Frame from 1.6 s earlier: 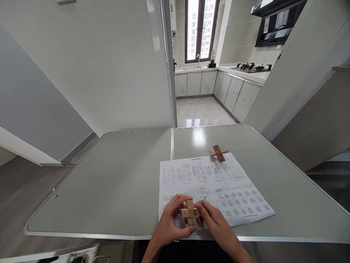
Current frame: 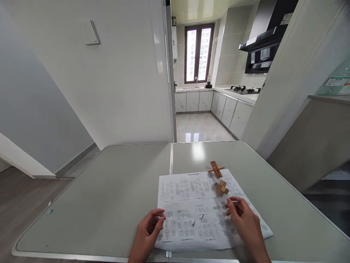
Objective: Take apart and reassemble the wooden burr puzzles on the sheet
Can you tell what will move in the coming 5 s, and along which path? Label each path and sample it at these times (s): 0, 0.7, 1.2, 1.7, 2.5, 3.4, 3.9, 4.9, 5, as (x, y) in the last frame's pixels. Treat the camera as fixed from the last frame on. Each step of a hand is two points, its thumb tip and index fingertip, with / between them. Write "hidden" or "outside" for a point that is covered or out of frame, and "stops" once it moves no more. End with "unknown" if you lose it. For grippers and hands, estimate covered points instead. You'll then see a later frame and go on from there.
left hand: (164, 218)/(166, 214) (157, 217)/(159, 215) (157, 217)/(159, 215) (156, 217)/(158, 213) (160, 216)/(161, 212) (160, 217)/(161, 212) (160, 217)/(160, 215) (151, 217)/(137, 233) (150, 218)/(137, 232)
right hand: (227, 199)/(228, 201) (217, 231)/(214, 235) unknown

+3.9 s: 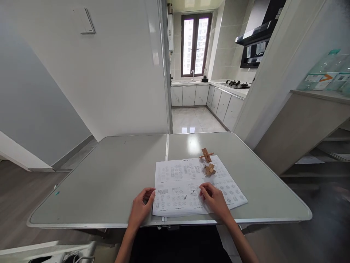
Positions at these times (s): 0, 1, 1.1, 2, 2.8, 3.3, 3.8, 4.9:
flat wooden puzzle slat with side notch: (206, 155) (206, 155) (206, 155) (206, 155) (194, 158) (178, 196) (182, 196) (179, 196)
flat wooden puzzle slat with closed slot: (206, 155) (206, 155) (206, 155) (206, 155) (192, 158) (174, 197) (182, 196) (178, 198)
flat wooden puzzle slat with notched slot: (206, 155) (206, 155) (206, 155) (206, 155) (194, 159) (176, 198) (182, 197) (181, 202)
left hand: (156, 192)/(156, 192) (148, 193)/(136, 205) (147, 194)/(136, 205) (147, 196)/(137, 202) (151, 195)/(143, 204) (179, 215)/(170, 182) (189, 210)/(180, 183) (184, 210)/(179, 187)
right hand: (200, 186)/(200, 191) (203, 186)/(203, 192) (203, 186)/(205, 194) (216, 154)/(213, 154) (202, 161)/(196, 159) (184, 197)/(178, 197) (186, 198)/(182, 200) (188, 196)/(186, 197)

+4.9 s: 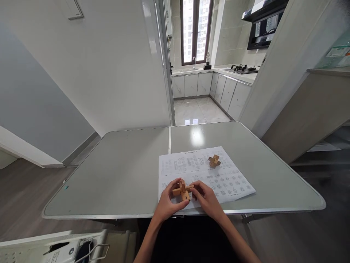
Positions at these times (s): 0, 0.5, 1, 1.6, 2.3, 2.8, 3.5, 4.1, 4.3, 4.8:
flat wooden puzzle slat with side notch: (183, 188) (182, 187) (181, 186) (181, 185) (175, 186) (171, 185) (188, 185) (186, 190) (187, 191) (188, 195)
flat wooden puzzle slat with closed slot: (182, 190) (181, 190) (180, 190) (180, 188) (178, 187) (173, 188) (174, 185) stops
flat wooden puzzle slat with notched slot: (185, 194) (184, 193) (183, 194) (183, 194) (181, 194) (179, 194) stops
left hand: (188, 201)/(182, 179) (187, 203)/(181, 178) (187, 204)/(180, 178) (186, 205)/(180, 179) (186, 204)/(177, 177) (185, 203)/(176, 178) (182, 198)/(173, 177) stops
right hand: (191, 187)/(189, 189) (192, 188)/(189, 190) (189, 189)/(187, 190) (189, 188)/(186, 187) (180, 184)/(184, 175) (181, 178)/(185, 174) (191, 185)/(194, 172) (189, 191)/(189, 179) stops

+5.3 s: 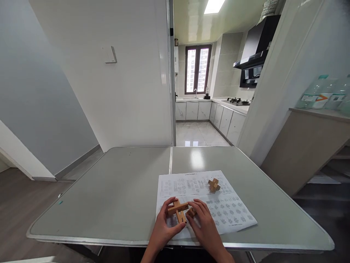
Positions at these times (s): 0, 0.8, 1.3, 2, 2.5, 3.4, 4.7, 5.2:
flat wooden puzzle slat with closed slot: (178, 207) (178, 209) (179, 210) (181, 211) (182, 213) (184, 214) (189, 205) (185, 210)
flat wooden puzzle slat with notched slot: (180, 214) (181, 215) (182, 215) (182, 217) (184, 220) (185, 222) (187, 221) (182, 222)
left hand: (183, 224)/(176, 199) (184, 225)/(177, 200) (185, 227)/(178, 201) (186, 229)/(179, 202) (187, 233)/(181, 203) (188, 237)/(181, 203) (185, 228)/(177, 200) (186, 219)/(187, 223)
right hand: (191, 215)/(187, 204) (191, 215)/(187, 203) (191, 214)/(187, 204) (191, 215)/(186, 206) (191, 215)/(186, 211) (192, 216)/(190, 214) (198, 211)/(196, 211) (193, 216)/(191, 216)

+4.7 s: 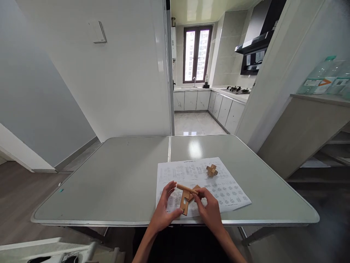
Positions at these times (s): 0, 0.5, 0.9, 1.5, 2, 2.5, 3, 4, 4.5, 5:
flat wooden puzzle slat with closed slot: (186, 189) (182, 193) (182, 194) (182, 192) (181, 188) (195, 182) (196, 198) (195, 201) (196, 200) (199, 198)
flat wooden puzzle slat with notched slot: (185, 203) (180, 204) (180, 206) (180, 204) (178, 202) (174, 198) (177, 194) (180, 194) hidden hidden
left hand: (182, 209)/(175, 185) (184, 201)/(184, 205) (185, 203)/(183, 206) (185, 200)/(179, 208) (183, 197)/(178, 204) (177, 193)/(177, 200) (177, 195)/(179, 187) (186, 205)/(184, 191) (193, 213)/(189, 190) (197, 206)/(200, 190)
right hand: (195, 194)/(194, 194) (190, 199)/(188, 199) (188, 200)/(181, 192) (190, 199)/(183, 192) (188, 195)/(182, 187) (201, 181)/(198, 181) (199, 190)/(198, 195) (200, 193)/(196, 188) (205, 188)/(203, 191) (202, 191)/(200, 191)

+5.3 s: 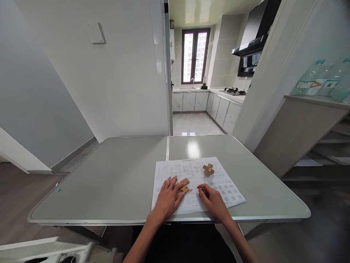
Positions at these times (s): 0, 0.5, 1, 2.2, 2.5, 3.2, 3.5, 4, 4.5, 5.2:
light wooden six-piece burr puzzle: (208, 169) (208, 169) (208, 169) (208, 169) (208, 170) (189, 185) (182, 192) (180, 195) stops
flat wooden puzzle slat with side notch: (183, 183) (160, 172) (157, 170) stops
flat wooden puzzle slat with closed slot: (184, 191) (160, 176) (158, 174) (156, 177) stops
left hand: (183, 194)/(185, 184) (159, 179)/(159, 174) (157, 178)/(156, 169) (145, 193)/(148, 191) (145, 193)/(148, 191) (156, 190)/(157, 188) (184, 205)/(180, 181) (186, 206)/(182, 185) (184, 208)/(181, 187) (186, 208)/(182, 190)
right hand: (199, 189)/(197, 190) (199, 189)/(198, 191) (199, 190)/(197, 192) (210, 172)/(213, 170) (208, 171)/(211, 170) (197, 183)/(193, 183) (189, 191)/(186, 190) (186, 192)/(184, 193) (185, 196)/(184, 196) (184, 197)/(183, 194)

